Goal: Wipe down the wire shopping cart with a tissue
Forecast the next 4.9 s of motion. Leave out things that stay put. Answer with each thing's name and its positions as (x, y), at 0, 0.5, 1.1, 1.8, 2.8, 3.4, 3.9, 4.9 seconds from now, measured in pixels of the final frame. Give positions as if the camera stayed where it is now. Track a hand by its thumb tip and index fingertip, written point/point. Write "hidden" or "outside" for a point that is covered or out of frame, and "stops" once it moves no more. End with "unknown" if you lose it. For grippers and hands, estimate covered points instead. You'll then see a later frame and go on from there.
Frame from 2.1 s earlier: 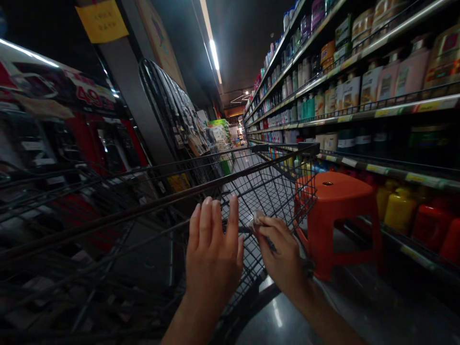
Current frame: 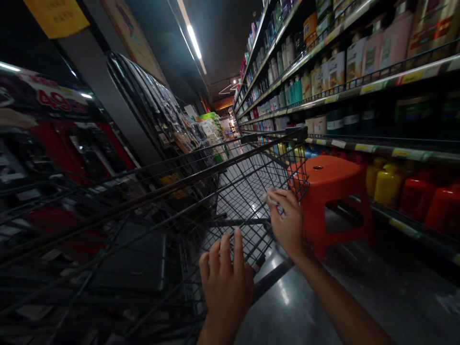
crumpled white tissue: (269, 197) (276, 217) (286, 183) (287, 203) (293, 172) (296, 193) (311, 190) (267, 230)
left hand: (237, 258)/(237, 233) (238, 257)/(237, 231) (237, 257)/(237, 232) (238, 256)/(237, 232) (238, 253)/(237, 231) (239, 252)/(237, 229) (239, 253)/(236, 231) (242, 248)/(237, 222)
right hand: (271, 200)/(263, 195) (278, 218)/(272, 213) (285, 188)/(282, 182) (287, 201)/(282, 200) (290, 170)/(287, 172) (298, 193)/(292, 192) (309, 190)/(306, 188) (268, 233)/(262, 231)

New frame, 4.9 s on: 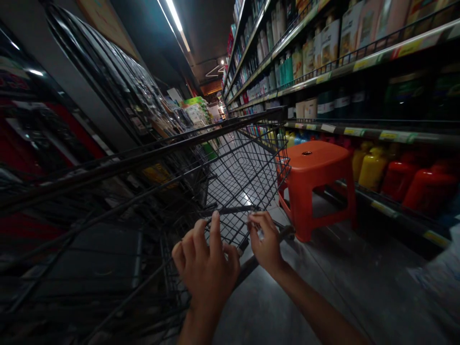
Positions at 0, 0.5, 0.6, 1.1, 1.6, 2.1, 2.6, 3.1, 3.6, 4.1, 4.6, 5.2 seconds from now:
crumpled white tissue: (251, 220) (230, 250) (237, 238) (252, 216) (232, 244) (215, 265) (258, 227) (223, 262) (250, 239) (255, 239) (246, 255) (280, 203)
left hand: (222, 241)/(216, 214) (216, 275)/(219, 248) (211, 287)/(216, 261) (225, 302)/(219, 269) (224, 298)/(214, 271) (223, 302)/(220, 276) (227, 299)/(220, 269) (224, 301)/(222, 270) (219, 304)/(218, 271) (219, 302)/(213, 276) (210, 309)/(210, 284) unknown
right hand: (252, 223)/(245, 222) (235, 250)/(225, 250) (242, 237)/(233, 237) (253, 217)/(250, 210) (233, 250)/(228, 246) (220, 270)/(215, 272) (256, 233)/(260, 222) (229, 262)/(224, 264) (254, 239)/(253, 237) (256, 238)/(254, 236) (252, 256)/(247, 258) (283, 203)/(282, 204)

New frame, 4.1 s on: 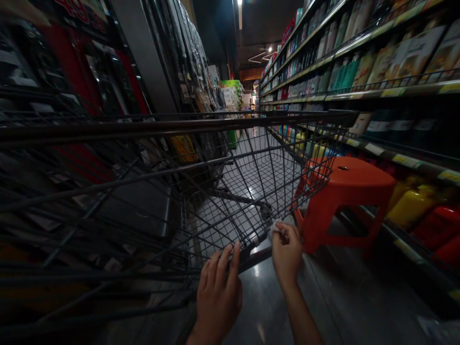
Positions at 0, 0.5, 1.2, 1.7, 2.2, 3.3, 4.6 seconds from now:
crumpled white tissue: (275, 230) (264, 241) (308, 206) (330, 188) (315, 203) (266, 248) (283, 229)
right hand: (276, 229)/(274, 228) (270, 244)/(265, 244) (312, 207)/(309, 207) (332, 186)/(331, 188) (312, 205)/(312, 208) (267, 253)/(267, 253) (292, 217)/(287, 215)

